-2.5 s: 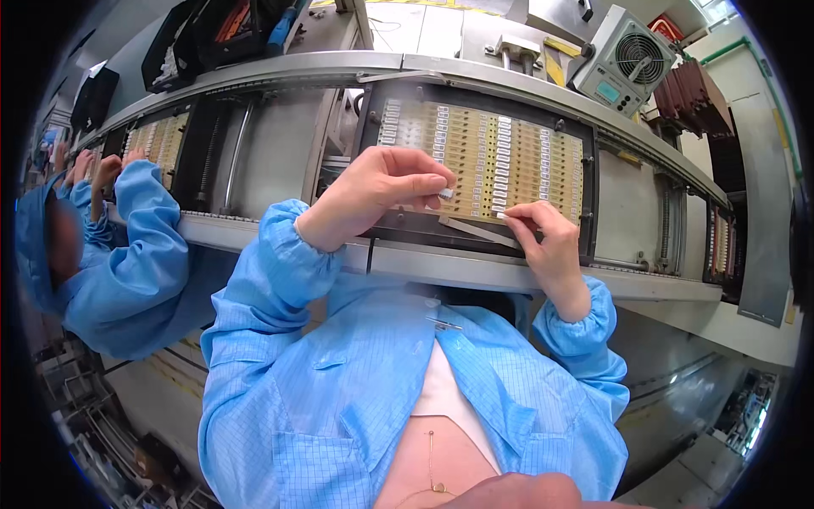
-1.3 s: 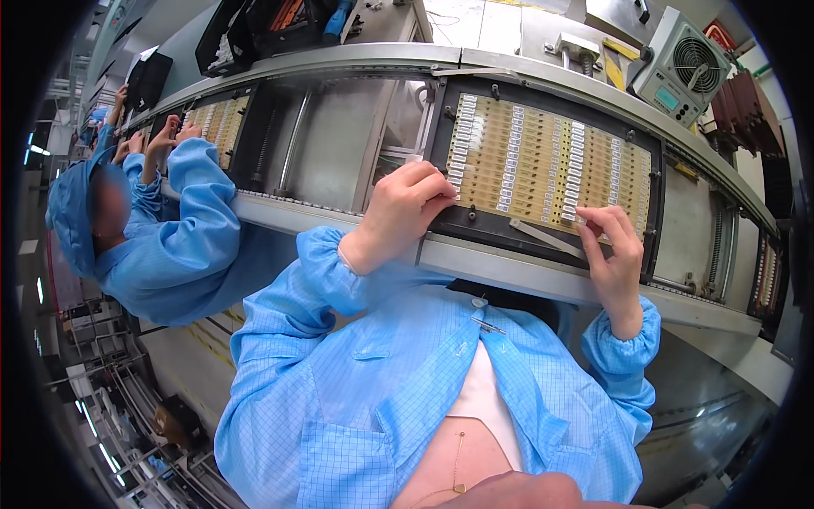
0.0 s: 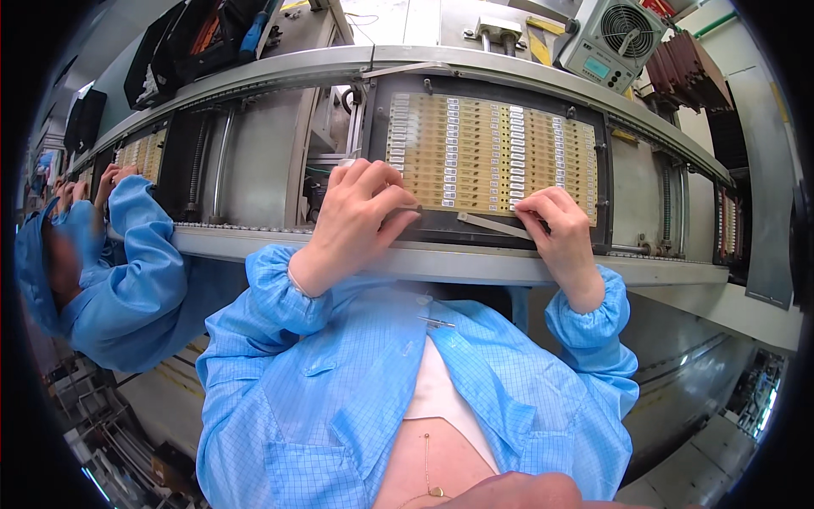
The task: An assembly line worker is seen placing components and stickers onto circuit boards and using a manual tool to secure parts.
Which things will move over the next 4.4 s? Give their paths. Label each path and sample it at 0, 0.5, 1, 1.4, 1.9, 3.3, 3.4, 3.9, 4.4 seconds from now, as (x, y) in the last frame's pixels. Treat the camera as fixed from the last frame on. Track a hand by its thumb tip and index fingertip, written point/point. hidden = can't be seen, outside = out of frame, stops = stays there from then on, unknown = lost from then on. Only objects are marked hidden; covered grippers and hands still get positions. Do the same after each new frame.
left hand: (409, 214)/(409, 203) (383, 176)/(383, 171) (238, 23)/(238, 22) (262, 25)/(255, 23) (256, 25)/(252, 26) (267, 21)/(261, 26) (266, 20)/(260, 26) (261, 29)/(252, 36) (227, 31)/(222, 31)
right hand: (524, 212)/(526, 205) (539, 229)/(520, 214) (613, 166)/(623, 154) (601, 183)/(607, 170) (601, 191)/(604, 179) (607, 192)/(608, 181) (609, 194)/(610, 182) (606, 194)/(610, 182) (602, 196)/(604, 186)

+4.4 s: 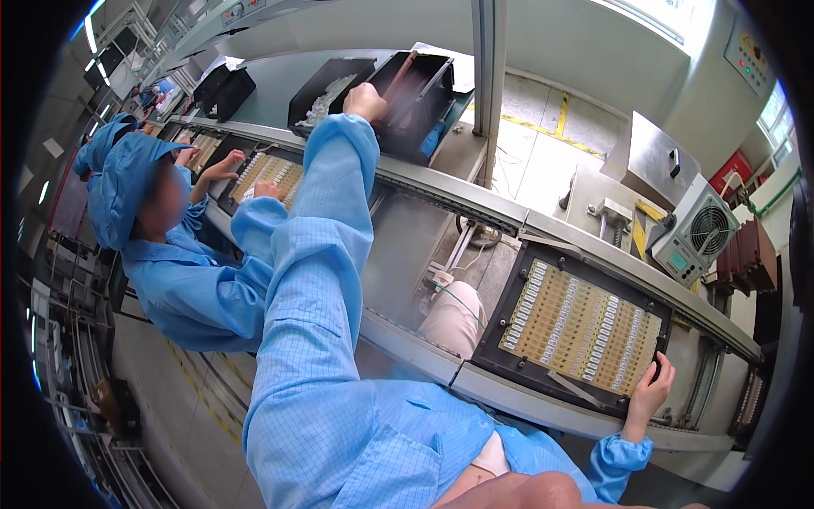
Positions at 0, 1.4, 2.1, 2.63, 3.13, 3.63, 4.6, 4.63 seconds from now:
orange bar with holes: (397, 81) (613, 318) (611, 336) (611, 337) (612, 342) (673, 349) (622, 362) (622, 362)
orange bar with holes: (393, 84) (566, 290) (561, 311) (567, 319) (564, 315) (555, 314) (473, 287) (474, 286)
left hand: (377, 105)/(372, 102) (535, 325)/(554, 293) (542, 380)/(543, 363) (541, 401)/(545, 386) (540, 387)/(549, 369) (550, 372)/(565, 334) (456, 368)/(493, 319) (454, 366)/(490, 323)
right hand: (655, 364)/(660, 355) (602, 321)/(629, 298) (608, 342)/(621, 316) (604, 348)/(617, 319) (613, 347)/(628, 319) (672, 352)/(685, 330) (623, 369)/(636, 343) (624, 370)/(636, 344)

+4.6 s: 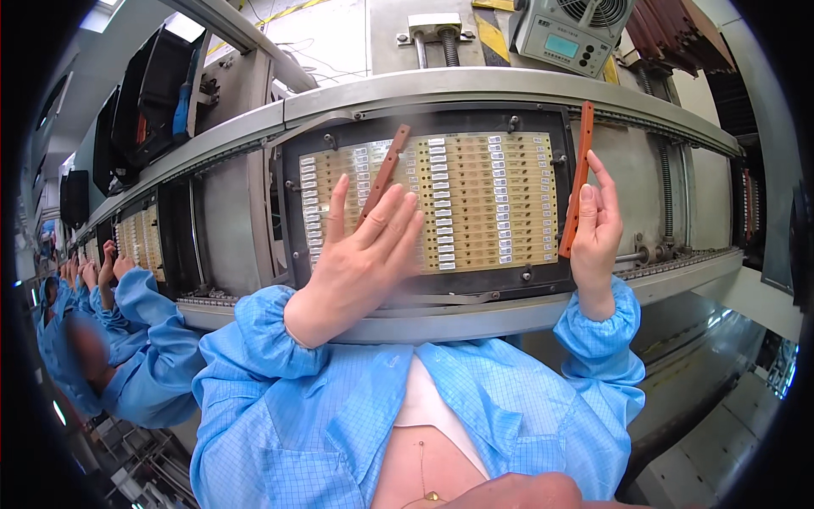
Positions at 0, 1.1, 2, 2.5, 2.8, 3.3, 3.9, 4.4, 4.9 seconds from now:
orange bar with holes: (579, 179) (592, 184) (560, 175) (554, 164) (558, 167) (557, 168) (581, 143) (561, 156) (571, 160)
orange bar with holes: (379, 185) (463, 216) (479, 171) (500, 161) (501, 160) (501, 163) (529, 158) (510, 157) (521, 170)
left hand: (412, 271)/(417, 210) (461, 314)/(478, 298) (481, 258)/(502, 227) (509, 238)/(525, 212) (516, 237)/(526, 216) (516, 252)/(506, 250) (550, 233)/(546, 220) (529, 235)/(526, 222) (541, 244)/(531, 239)
right hand: (585, 187)/(584, 155) (563, 246)/(586, 215) (562, 186)/(564, 150) (556, 177)/(555, 138) (558, 172)/(562, 135) (551, 179)/(554, 139) (578, 163)/(576, 130) (556, 166)/(558, 136) (567, 171)/(573, 149)

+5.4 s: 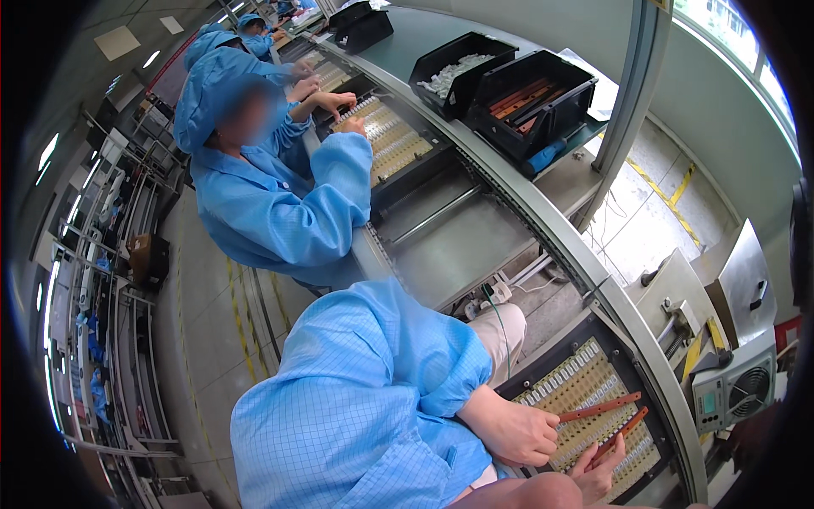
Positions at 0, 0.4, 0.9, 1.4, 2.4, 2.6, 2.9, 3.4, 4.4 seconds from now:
orange bar with holes: (609, 443) (613, 445) (627, 464) (592, 428) (593, 405) (596, 406) (593, 413) (596, 426) (595, 432)
orange bar with holes: (580, 414) (580, 412) (585, 407) (580, 395) (600, 395) (600, 402) (583, 410) (597, 439) (597, 439)
flat metal clamp arm: (527, 462) (527, 462) (527, 462) (527, 462) (587, 442) (592, 442) (590, 446) (598, 458) (609, 467)
left hand: (529, 463)/(525, 453) (537, 461)/(537, 452) (529, 462)/(533, 454) (499, 442)/(503, 436) (582, 392)/(585, 389) (603, 392)/(605, 393) (596, 402)/(602, 401) (607, 381)/(629, 391) (606, 376)/(629, 398)
right hand: (596, 448)/(620, 436) (611, 441)/(633, 427) (621, 457)/(651, 441) (586, 423)/(615, 409) (608, 408)/(615, 388) (612, 414)/(616, 392) (611, 418)/(614, 400) (560, 442)/(588, 432) (552, 455)/(586, 443)

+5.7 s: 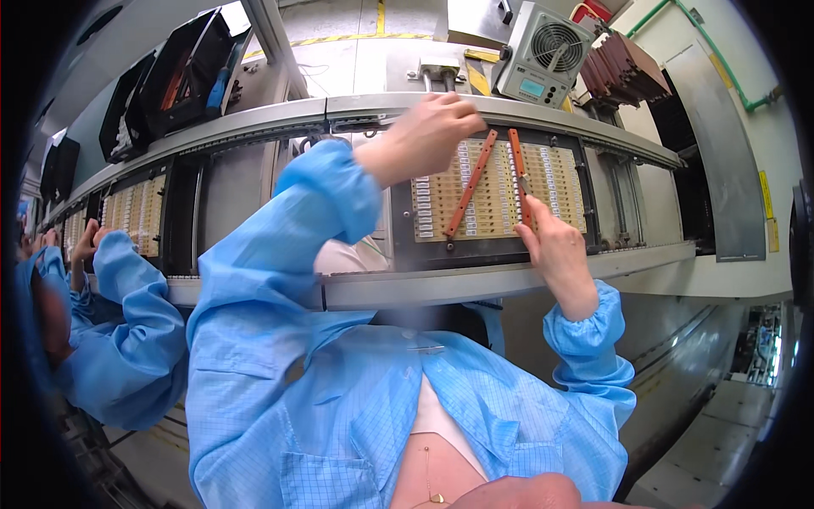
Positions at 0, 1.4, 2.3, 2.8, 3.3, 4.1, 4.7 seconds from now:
black carrier tray with circuit boards: (500, 191) (531, 193) stops
orange bar with holes: (523, 188) (483, 179) stops
orange bar with holes: (472, 183) (454, 163) (465, 180) (476, 183) (476, 183) (389, 197) (389, 197)
blue-handled screwdriver: (221, 83) (221, 83) (221, 83) (221, 83) (221, 83) (221, 83) (243, 51)
flat metal clamp arm: (352, 126) (352, 126) (352, 126) (480, 142) (492, 148) (406, 149) (406, 149)
left hand: (451, 137)/(478, 125) (412, 191)/(440, 164) (424, 134)/(425, 116) (456, 157)/(448, 153) (476, 186)/(468, 178) (434, 185)/(417, 161) (275, 71)/(270, 61)
right hand: (522, 225)/(532, 199) (493, 188)/(496, 153) (472, 232)/(482, 189) (470, 231)/(477, 191) (468, 232)/(478, 193) (510, 203)/(512, 179) (507, 198)/(498, 171)

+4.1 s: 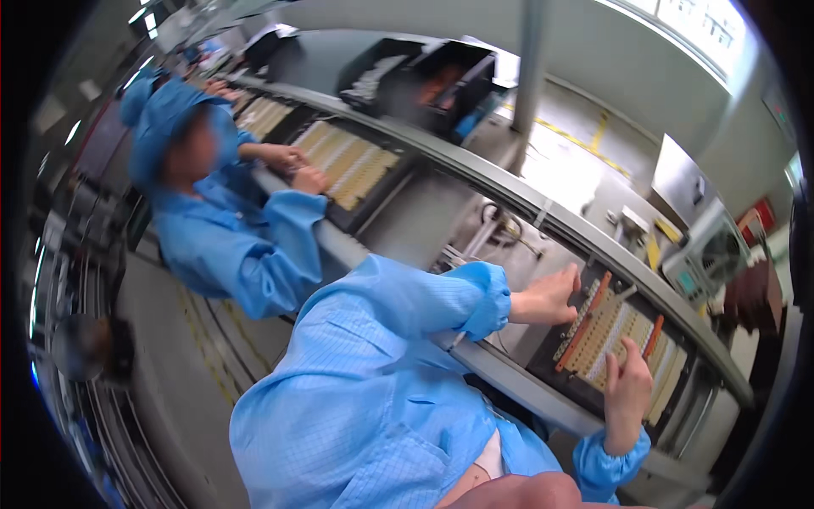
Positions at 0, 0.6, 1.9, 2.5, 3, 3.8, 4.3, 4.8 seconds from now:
blue-handled screwdriver: (481, 112) (499, 106) (604, 203) (649, 275) (656, 273) (659, 257) (667, 255) (677, 263)
left hand: (572, 310)/(572, 285) (507, 136)/(507, 124) (603, 159)/(596, 174) (576, 282)/(595, 272) (581, 289)/(601, 280) (589, 294)/(604, 287) (589, 292)/(605, 284) (608, 303)/(614, 295)
right hand: (614, 357)/(626, 341) (615, 352)/(622, 330) (599, 321)/(628, 279) (667, 281)/(682, 276) (667, 274)/(680, 266) (659, 231)/(680, 233) (670, 230)/(680, 235) (694, 231)/(707, 235)

